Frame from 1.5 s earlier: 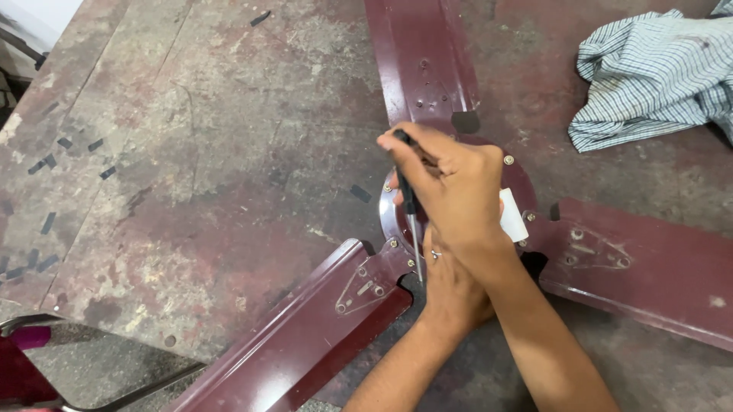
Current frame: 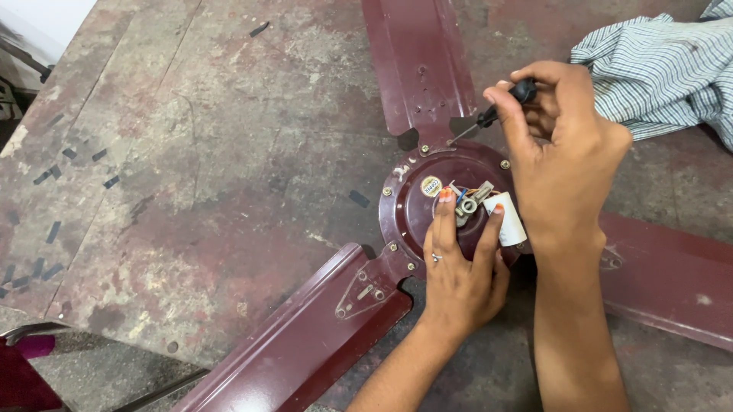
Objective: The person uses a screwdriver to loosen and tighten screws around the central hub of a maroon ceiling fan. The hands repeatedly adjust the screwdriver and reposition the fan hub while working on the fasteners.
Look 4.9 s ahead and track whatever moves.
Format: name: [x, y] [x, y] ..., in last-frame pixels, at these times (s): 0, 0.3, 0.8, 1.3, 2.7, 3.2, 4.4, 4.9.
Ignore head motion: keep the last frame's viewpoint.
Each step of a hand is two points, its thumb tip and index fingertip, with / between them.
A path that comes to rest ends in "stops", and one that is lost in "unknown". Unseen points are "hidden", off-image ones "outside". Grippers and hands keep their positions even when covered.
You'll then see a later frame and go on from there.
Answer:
black-handled screwdriver: [493, 113] [491, 111] [476, 118] [463, 122] [459, 119] [452, 121] [444, 121] [444, 119]
right hand: [495, 87]/[528, 75] [488, 85]/[512, 73] [479, 122]/[463, 75] [460, 124]/[455, 97] [463, 109]/[470, 76] [452, 115]/[458, 79] [450, 127]/[447, 88] [449, 126]/[446, 85]

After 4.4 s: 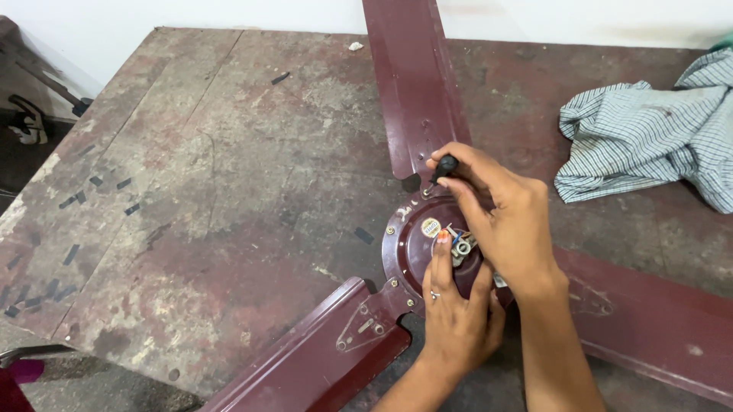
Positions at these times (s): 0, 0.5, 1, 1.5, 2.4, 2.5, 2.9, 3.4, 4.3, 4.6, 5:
black-handled screwdriver: [441, 173] [441, 171] [481, 157] [486, 165] [486, 165] [483, 167] [460, 170] [515, 149] [441, 170] stops
left hand: [490, 295]/[487, 254] [492, 293]/[487, 253] [494, 293]/[479, 246] stops
right hand: [446, 178]/[443, 146] [445, 177]/[443, 143] [493, 161]/[498, 134] [502, 168]/[496, 139] [509, 171]/[496, 142] [505, 173]/[492, 144] [469, 177]/[458, 143] [525, 151]/[532, 117] [454, 176]/[451, 149] [461, 172]/[458, 144] [453, 176]/[452, 148]

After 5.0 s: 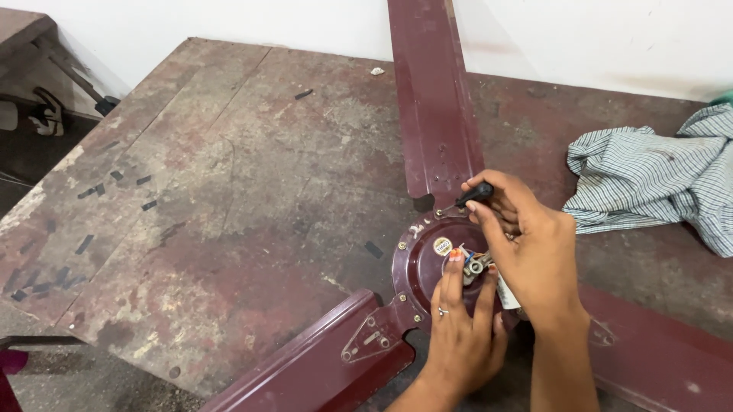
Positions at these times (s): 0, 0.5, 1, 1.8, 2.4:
black-handled screwdriver: [468, 198] [468, 201] [473, 197] [560, 208] [554, 204]
right hand: [475, 205]/[477, 178] [464, 210]/[459, 176] [466, 195]/[471, 169] [560, 196]/[578, 174] [550, 193]/[570, 172]

